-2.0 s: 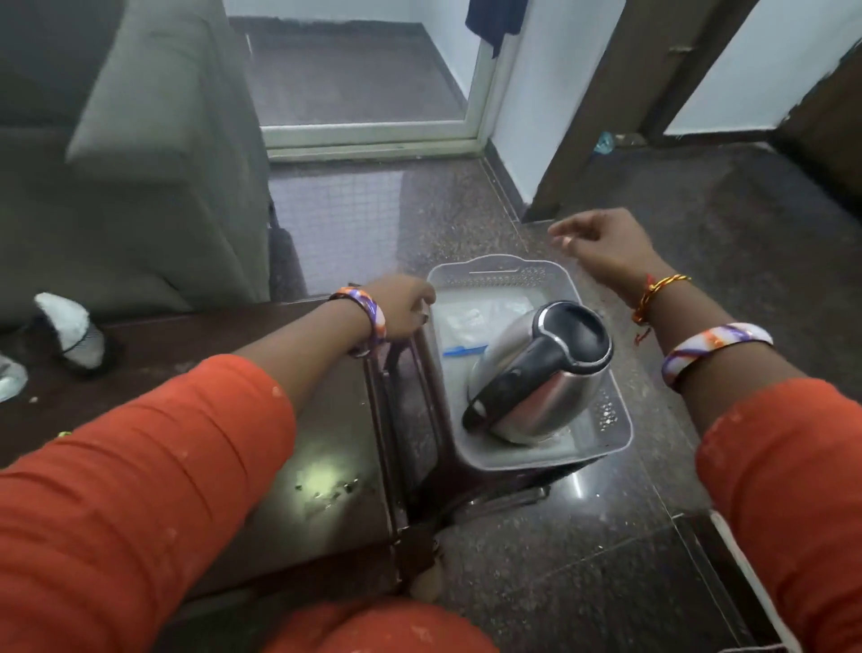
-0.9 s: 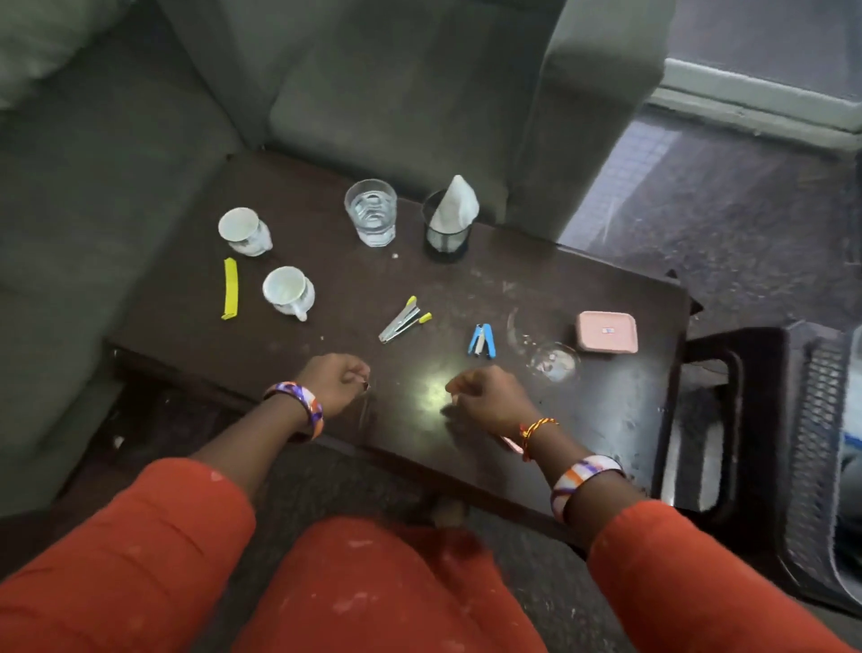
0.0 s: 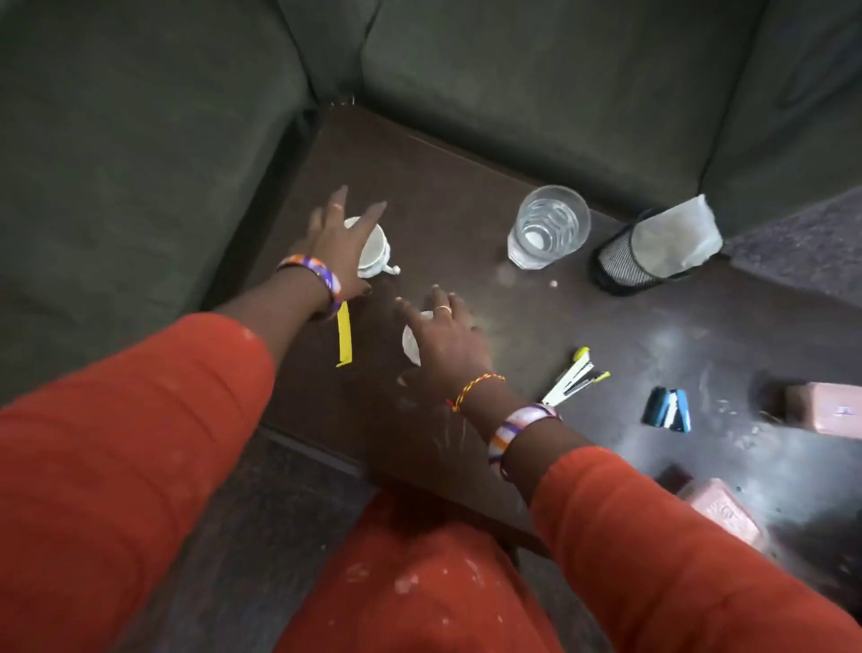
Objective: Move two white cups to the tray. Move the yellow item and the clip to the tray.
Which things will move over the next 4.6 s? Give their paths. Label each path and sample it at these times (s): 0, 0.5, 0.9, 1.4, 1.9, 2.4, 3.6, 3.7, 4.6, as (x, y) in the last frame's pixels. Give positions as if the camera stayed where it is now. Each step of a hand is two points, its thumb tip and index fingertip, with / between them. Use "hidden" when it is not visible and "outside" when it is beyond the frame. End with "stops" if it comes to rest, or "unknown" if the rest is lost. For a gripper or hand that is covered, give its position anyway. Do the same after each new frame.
white cup: (368, 249) (447, 324) outside outside outside outside outside stops
white cup: (418, 339) (526, 401) outside outside outside outside outside stops
left hand: (365, 292)/(377, 208) (449, 356)/(472, 299) outside outside outside outside outside outside/(854, 612) (400, 417)/(385, 388)
right hand: (405, 377)/(401, 297) (524, 426)/(527, 366) outside unknown

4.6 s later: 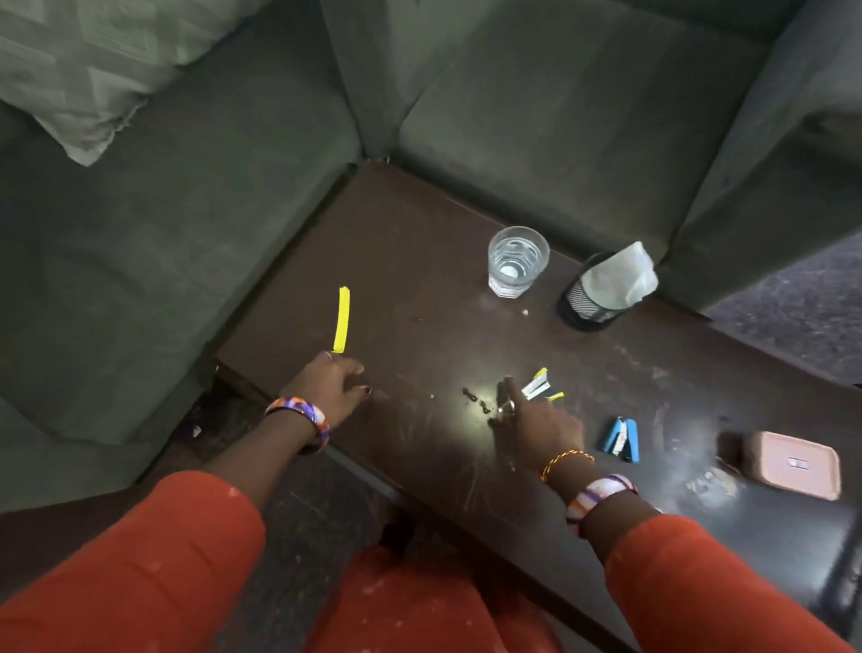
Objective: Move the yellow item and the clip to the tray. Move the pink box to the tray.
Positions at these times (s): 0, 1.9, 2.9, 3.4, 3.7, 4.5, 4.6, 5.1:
long yellow strip: (342, 319) outside outside stops
silver clip with yellow tips: (535, 389) outside outside stops
pink lidded box: hidden hidden (651, 542) (679, 557) (719, 578) (779, 459) (788, 460) outside
pink lidded box: (793, 464) (793, 464) (793, 464) (793, 464) (793, 464) (793, 464) (843, 483) outside
blue clip: (622, 439) hidden (645, 447) (634, 433) (677, 462) (681, 481) stops
left hand: (363, 388)/(359, 368) outside (659, 472)/(640, 446) (653, 457)/(641, 422) (683, 485)/(681, 450) (791, 463)/(801, 469) (791, 464)/(790, 464) outside
right hand: (501, 412)/(507, 374) outside (665, 569)/(721, 518) (697, 597)/(736, 547) (734, 614)/(788, 581) (826, 493)/(816, 421) (803, 502)/(857, 429) outside

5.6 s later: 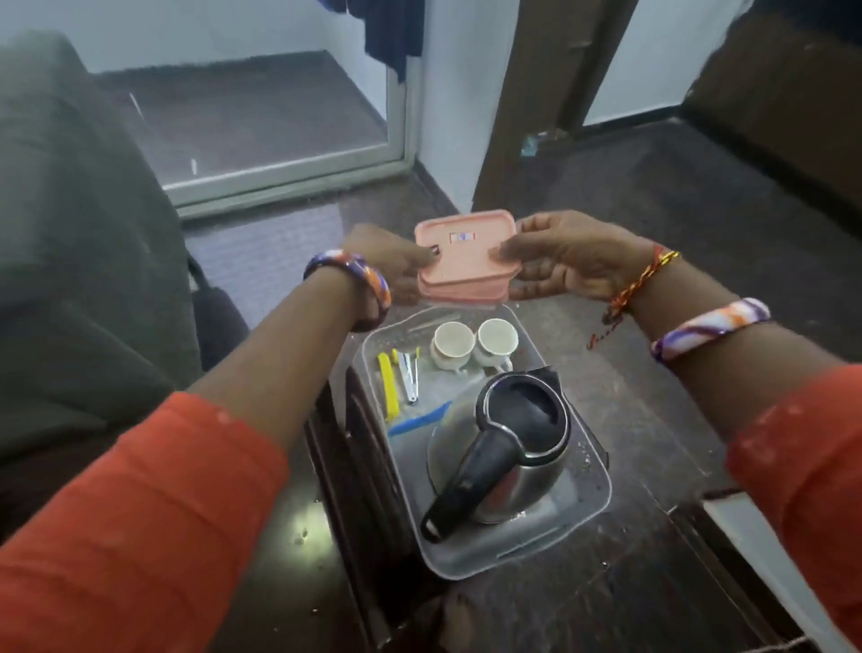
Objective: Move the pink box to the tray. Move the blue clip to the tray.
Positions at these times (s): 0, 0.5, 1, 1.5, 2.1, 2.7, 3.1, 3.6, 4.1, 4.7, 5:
pink lidded box: (466, 246) (425, 381) (427, 385) stops
pink lidded box: (466, 288) (431, 406) (432, 409) (421, 400) stops
blue clip: (145, 586) (145, 586) (145, 586) (142, 582) (138, 578) (219, 379) (484, 286) (475, 374) (481, 373) hidden hidden
left hand: (437, 260)/(433, 269) (404, 381)/(390, 375) (401, 372)/(386, 369) (238, 417)/(231, 422) (115, 597)/(127, 583) (240, 402)/(227, 365) (459, 300)/(457, 267) (432, 351)/(431, 342) (416, 359)/(416, 345) outside/(120, 595) outside
right hand: (491, 256)/(497, 242) (446, 374)/(444, 358) (451, 363)/(435, 351) (266, 374)/(255, 371) (153, 575)/(156, 537) (231, 377)/(238, 356) (489, 299)/(487, 279) (485, 372)/(477, 369) (510, 345)/(494, 347) (167, 602)/(165, 572) outside

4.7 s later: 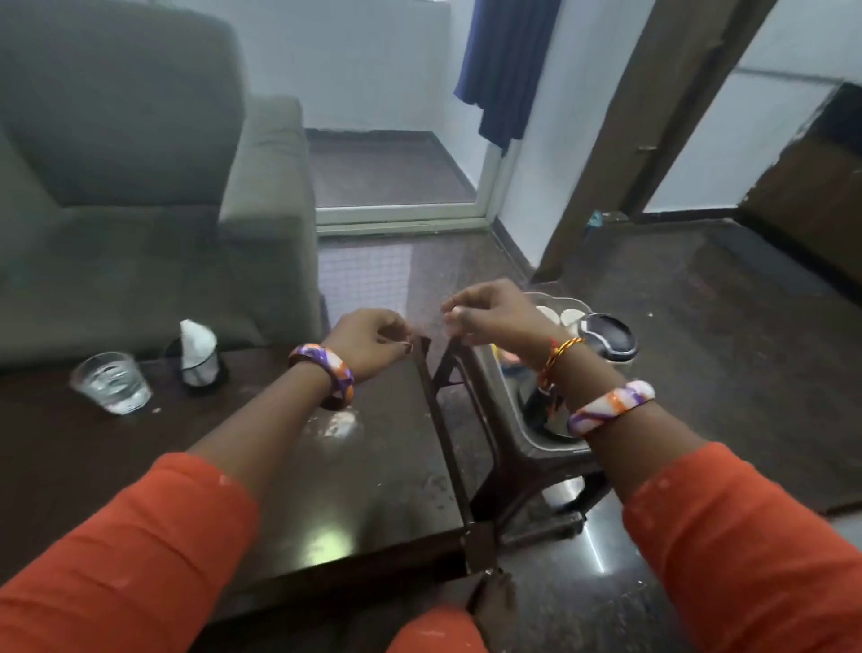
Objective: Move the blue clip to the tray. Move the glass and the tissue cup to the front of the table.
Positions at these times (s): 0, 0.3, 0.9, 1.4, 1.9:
clear drinking glass: (113, 382) (113, 382) (113, 382) (118, 373) (141, 364)
left hand: (407, 344)/(410, 332) (252, 419)/(260, 407) (59, 398)/(39, 399) (106, 383)/(103, 366) (124, 381)/(113, 380)
right hand: (456, 315)/(444, 315) (275, 413)/(264, 418) (189, 372)/(221, 365) (193, 365)/(198, 352) (200, 381)/(228, 370)

